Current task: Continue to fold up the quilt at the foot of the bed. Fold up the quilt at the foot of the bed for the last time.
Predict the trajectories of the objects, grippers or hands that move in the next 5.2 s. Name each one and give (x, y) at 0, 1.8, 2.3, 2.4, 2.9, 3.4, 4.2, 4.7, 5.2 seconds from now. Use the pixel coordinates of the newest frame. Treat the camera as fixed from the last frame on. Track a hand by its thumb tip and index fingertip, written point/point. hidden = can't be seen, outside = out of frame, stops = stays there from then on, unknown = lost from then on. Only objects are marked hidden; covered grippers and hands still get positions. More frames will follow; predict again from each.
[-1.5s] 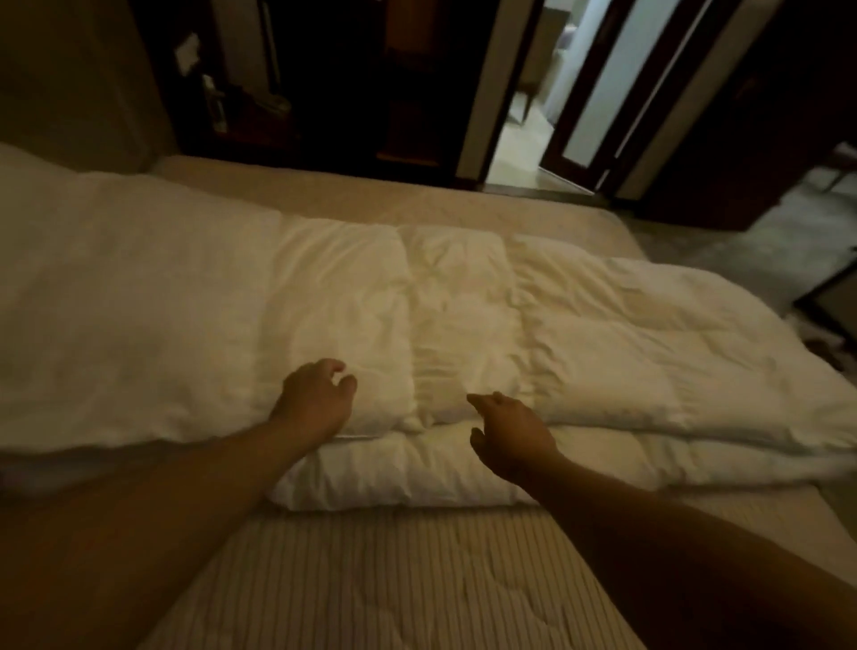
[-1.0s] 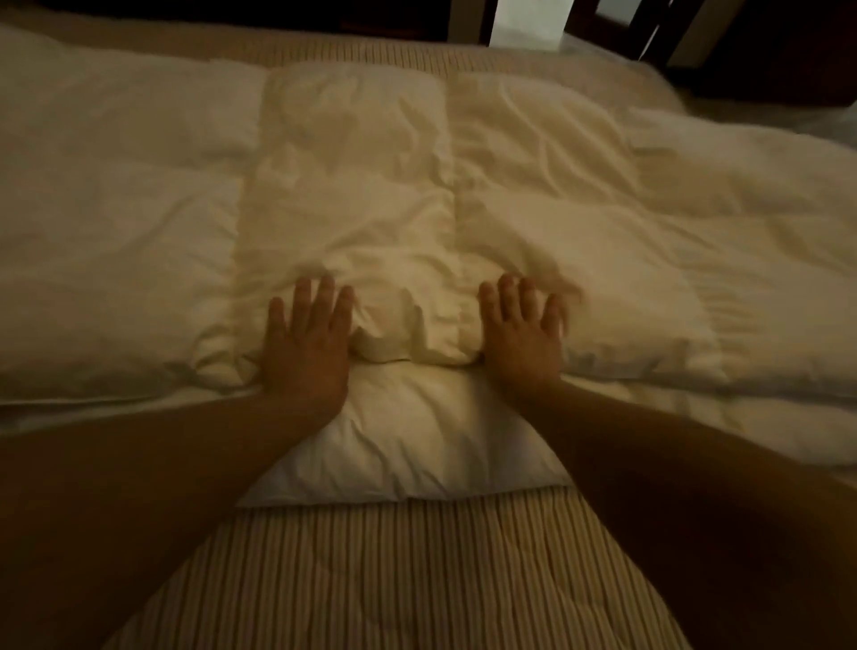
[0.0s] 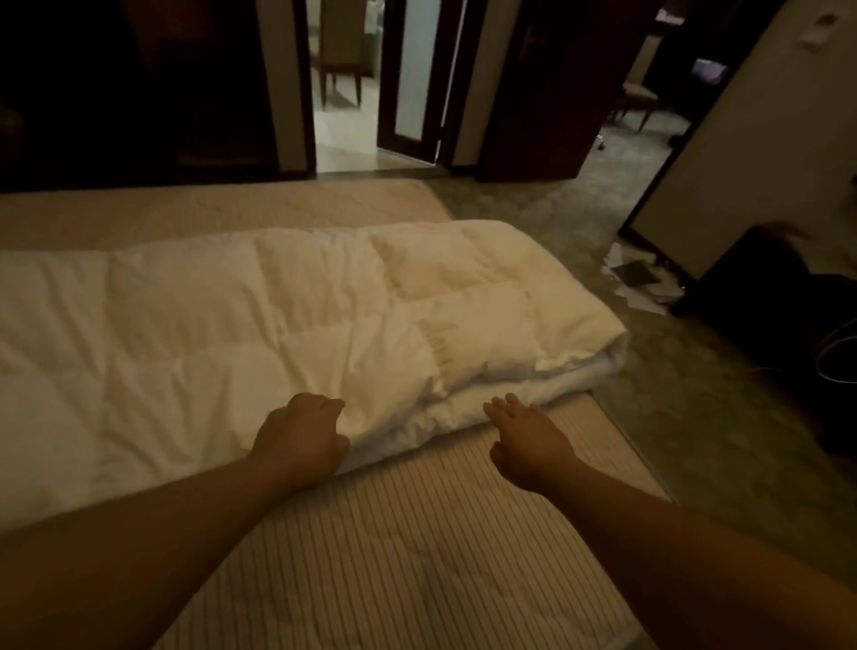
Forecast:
left hand: (348, 429)/(346, 390) (606, 329)/(583, 304) (722, 298)/(706, 266) (740, 302)/(720, 269) outside/(832, 260) (799, 279)/(771, 254) (664, 245)/(639, 241) (628, 236)/(612, 247) (576, 277)/(581, 287)
right hand: (495, 437)/(486, 395) (672, 356)/(662, 347) (813, 308)/(801, 287) (840, 312)/(827, 290) outside outside/(842, 265) (692, 225)/(674, 214) (633, 210)/(614, 204) (570, 236)/(565, 245)

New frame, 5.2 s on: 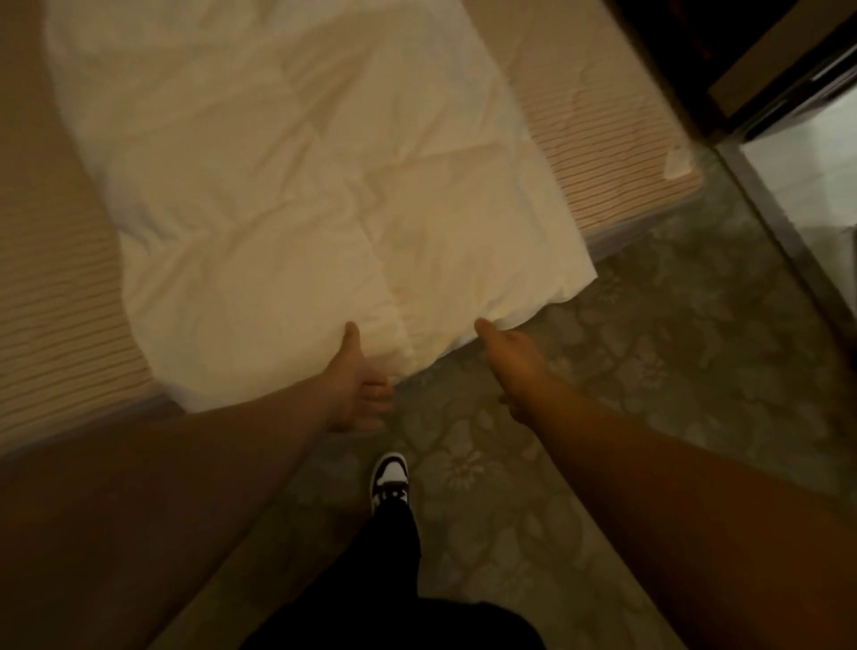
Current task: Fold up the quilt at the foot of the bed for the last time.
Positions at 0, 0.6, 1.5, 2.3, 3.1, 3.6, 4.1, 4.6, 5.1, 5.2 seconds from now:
white quilt: (321, 188) (365, 275) (438, 108) outside outside (264, 9) (264, 9) (264, 9) (264, 9) (299, 66)
left hand: (350, 315)/(387, 382) (307, 339)/(337, 325) (411, 398)/(404, 383) outside outside outside (285, 23)/outside (214, 33)/(173, 12) (236, 152)/(250, 196) (199, 157)/(226, 176)
right hand: (478, 319)/(486, 340) (449, 292)/(439, 300) (652, 271)/(634, 301) outside outside outside (294, 24)/outside (318, 34)/(331, 15) (401, 90)/(424, 147) (426, 90)/(438, 153)

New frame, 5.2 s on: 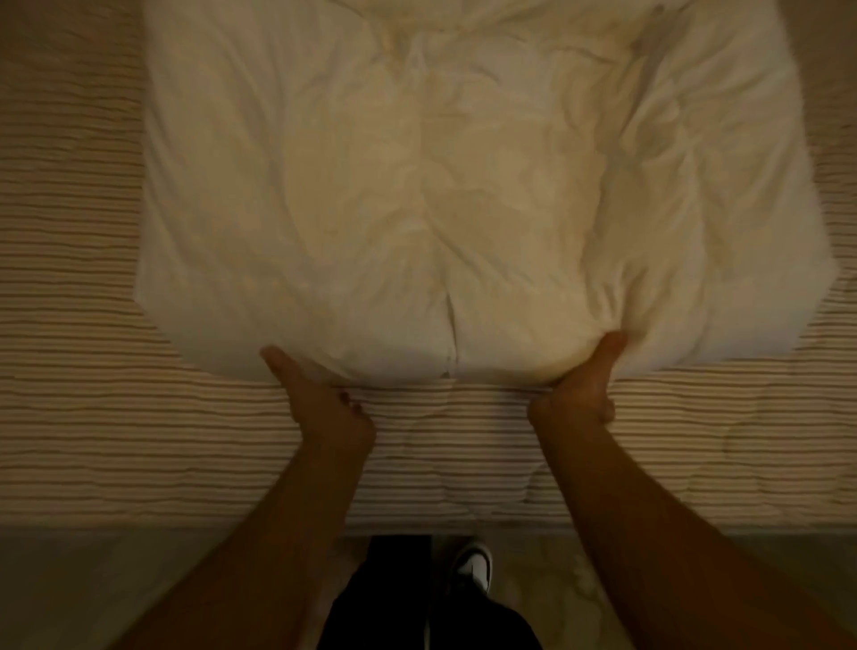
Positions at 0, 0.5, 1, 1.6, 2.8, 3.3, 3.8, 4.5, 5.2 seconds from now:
white quilt: (462, 168) (466, 224) (472, 295) (463, 147) stops

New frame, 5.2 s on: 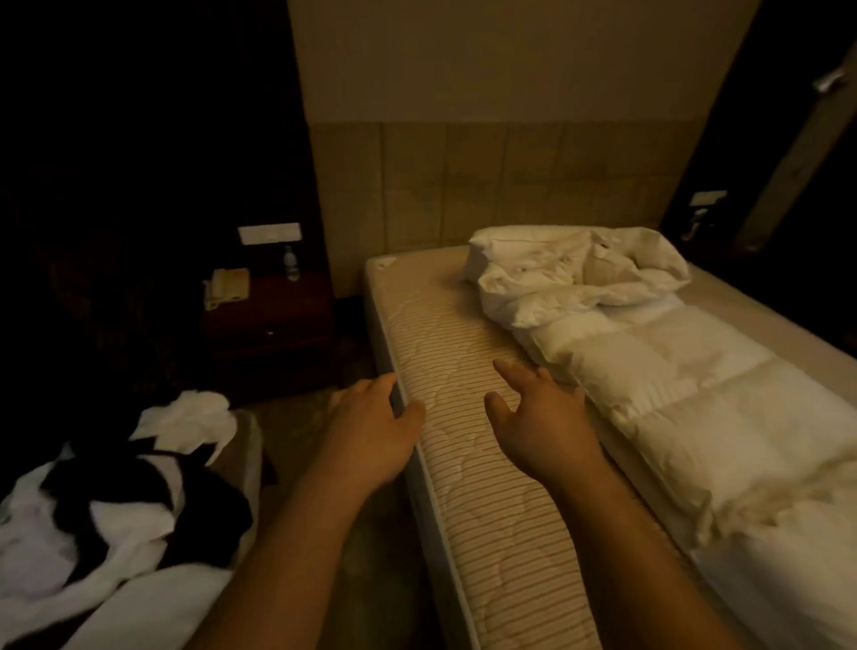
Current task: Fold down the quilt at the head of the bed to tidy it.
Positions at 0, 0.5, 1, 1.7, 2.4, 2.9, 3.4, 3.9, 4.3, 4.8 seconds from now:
white quilt: (696, 389) (696, 389) (696, 389) (696, 389) (696, 389) (635, 371) (605, 342) (595, 351) (634, 342) (707, 386)
white pillow: (529, 239) (529, 239) (529, 239) (529, 239) (541, 240) (508, 246) stops
left hand: (420, 391)/(394, 362) (460, 282)/(453, 271) (500, 220)/(498, 220) (517, 230)/(519, 234) (508, 220)/(508, 216) (524, 245)/(522, 248) (512, 227)/(515, 240) (503, 261)/(490, 269) (536, 251)/(537, 252) (588, 267)/(590, 277)
right hand: (487, 389)/(496, 351) (495, 292)/(513, 276) (518, 250)/(539, 247) (527, 243)/(547, 247) (516, 205)/(522, 211) (548, 257)/(572, 257) (525, 224)/(524, 229) (504, 263)/(513, 267) (536, 223)/(571, 233) (607, 273)/(623, 276)

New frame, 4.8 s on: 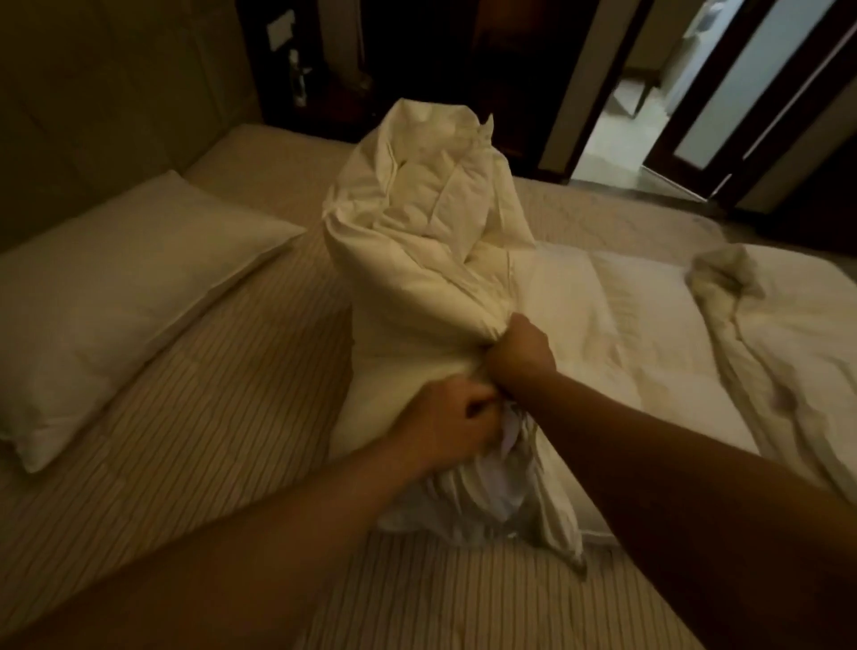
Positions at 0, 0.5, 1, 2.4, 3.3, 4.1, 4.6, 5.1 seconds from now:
white quilt: (549, 322) (627, 367) (592, 345) (592, 345) (592, 345) outside (625, 335) (585, 339)
left hand: (504, 400)/(502, 404) (662, 470)/(646, 393) (651, 282)/(644, 267) (613, 437)/(590, 393) outside outside (588, 594)/(563, 564) (546, 370)/(523, 312)
right hand: (487, 347)/(502, 325) (670, 347)/(701, 317) (626, 322)/(667, 288) (599, 414)/(610, 397) outside outside (614, 455)/(604, 424) (562, 425)/(562, 424)

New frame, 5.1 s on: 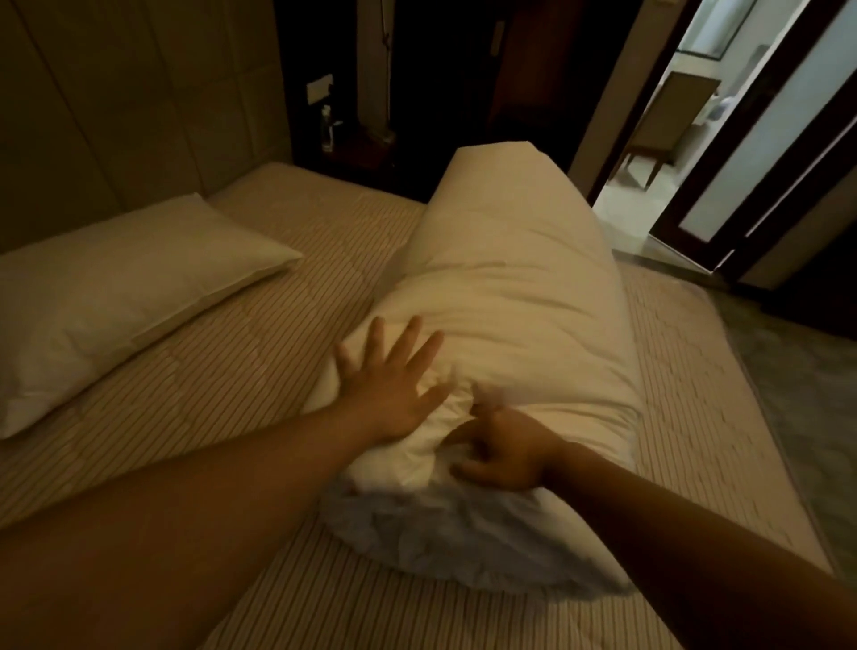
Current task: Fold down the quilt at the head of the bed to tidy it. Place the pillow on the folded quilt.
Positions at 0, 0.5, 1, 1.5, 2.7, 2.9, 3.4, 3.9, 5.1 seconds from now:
white quilt: (495, 362) (469, 368) stops
white pillow: (120, 288) (120, 288) (120, 288) (120, 288) (120, 288) (120, 288) (120, 288) (47, 314) (192, 168)
left hand: (456, 387)/(446, 333) (541, 203)/(533, 204) (475, 274)/(460, 250) (464, 288)/(448, 267) (422, 391)/(400, 362) (396, 387)/(378, 360) (49, 402)/(25, 392) outside (95, 91)/(111, 139)
right hand: (463, 439)/(470, 441) (495, 266)/(492, 253) (477, 275)/(499, 258) (465, 288)/(485, 276) (442, 401)/(454, 371) (427, 388)/(451, 367) (61, 393)/(97, 396) (67, 447)/(83, 460) (296, 138)/(341, 170)

